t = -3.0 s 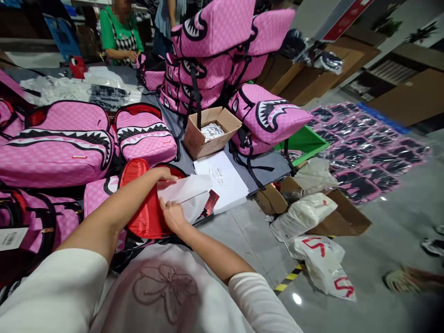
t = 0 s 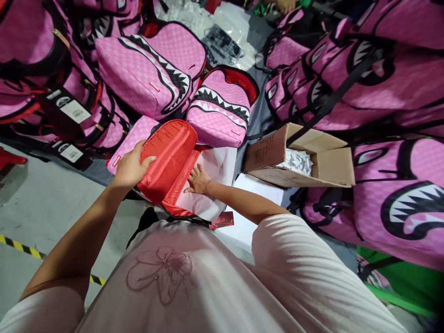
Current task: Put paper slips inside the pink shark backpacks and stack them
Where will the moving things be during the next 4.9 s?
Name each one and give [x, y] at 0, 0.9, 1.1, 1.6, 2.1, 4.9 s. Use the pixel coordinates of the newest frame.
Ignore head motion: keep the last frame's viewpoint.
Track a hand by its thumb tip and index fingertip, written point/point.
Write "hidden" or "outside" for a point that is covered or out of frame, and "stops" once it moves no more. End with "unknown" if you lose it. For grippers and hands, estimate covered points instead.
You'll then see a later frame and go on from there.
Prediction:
thin white paper sheet: [210, 181] [201, 186] [198, 189] [202, 192] [197, 191] hidden
left hand: [153, 157]/[145, 142] [165, 164]/[161, 155] [161, 167]/[152, 153] [195, 161]/[195, 144] [199, 183]/[206, 179] [205, 208]/[201, 210]
right hand: [184, 192]/[184, 174] [176, 187]/[179, 175] [201, 186]/[203, 183] [212, 206]/[215, 202] [207, 213]/[210, 200] [199, 177]/[199, 172]

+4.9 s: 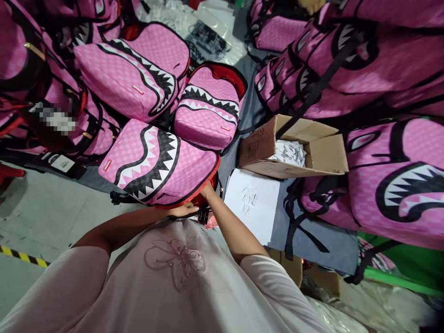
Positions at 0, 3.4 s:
pink shark backpack with red lining: [160, 166] [163, 179]
left hand: [199, 207]/[196, 209] [181, 209]/[186, 204]
right hand: [191, 177]/[191, 172] [211, 194]/[212, 187]

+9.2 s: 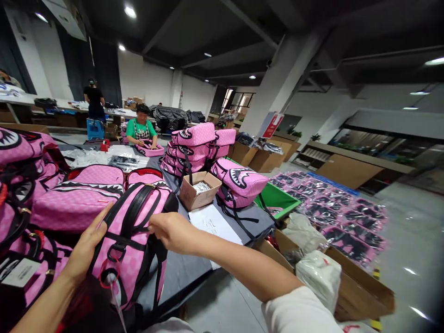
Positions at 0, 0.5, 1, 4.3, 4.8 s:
pink shark backpack with red lining: [132, 239] [148, 236] [146, 239] [256, 165] [256, 165]
pink shark backpack with red lining: [146, 179] [146, 179] [146, 179] [151, 196] [155, 236]
left hand: [108, 219]/[112, 203] [124, 226]/[133, 213] [144, 218]/[142, 226] [165, 206]/[166, 199] [129, 268]/[147, 254]
right hand: [152, 229]/[153, 234] [159, 222]/[161, 227] [161, 226]/[159, 232] unknown

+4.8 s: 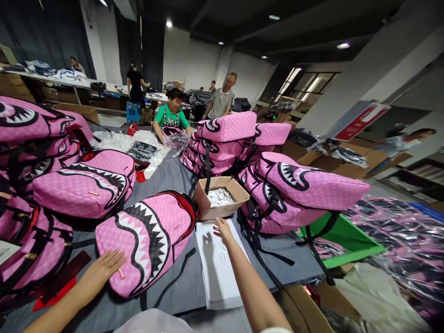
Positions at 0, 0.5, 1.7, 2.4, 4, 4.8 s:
pink shark backpack with red lining: [147, 240] [124, 271] [126, 272] [149, 267] hidden [144, 267]
left hand: [103, 273]/[128, 263] [138, 276]/[130, 258] [185, 274]/[192, 254] [178, 253]/[170, 235] unknown
right hand: [215, 217]/[215, 219] [177, 266]/[174, 256] [181, 260]/[179, 246] [226, 255]/[223, 251] [216, 200]/[213, 200] [227, 189]/[230, 193]

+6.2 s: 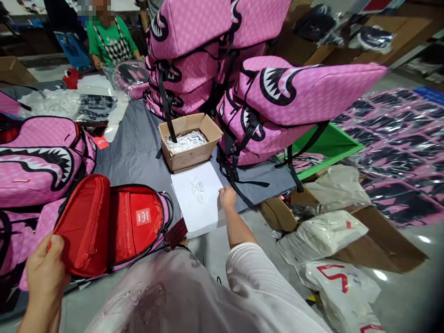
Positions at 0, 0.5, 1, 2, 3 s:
pink shark backpack with red lining: [97, 231] [117, 224] [119, 225] [108, 229] [75, 253]
thin white paper sheet: [198, 195] [198, 196] [198, 196] [200, 196] [177, 196]
left hand: [68, 234]/[65, 234] [78, 231]/[74, 240] [81, 232]/[76, 242] [70, 235]/[67, 245] [61, 242]/[76, 227]
right hand: [221, 190]/[223, 189] [215, 186]/[219, 185] [217, 184]/[216, 185] [212, 183]/[212, 184] [161, 203]/[157, 198]

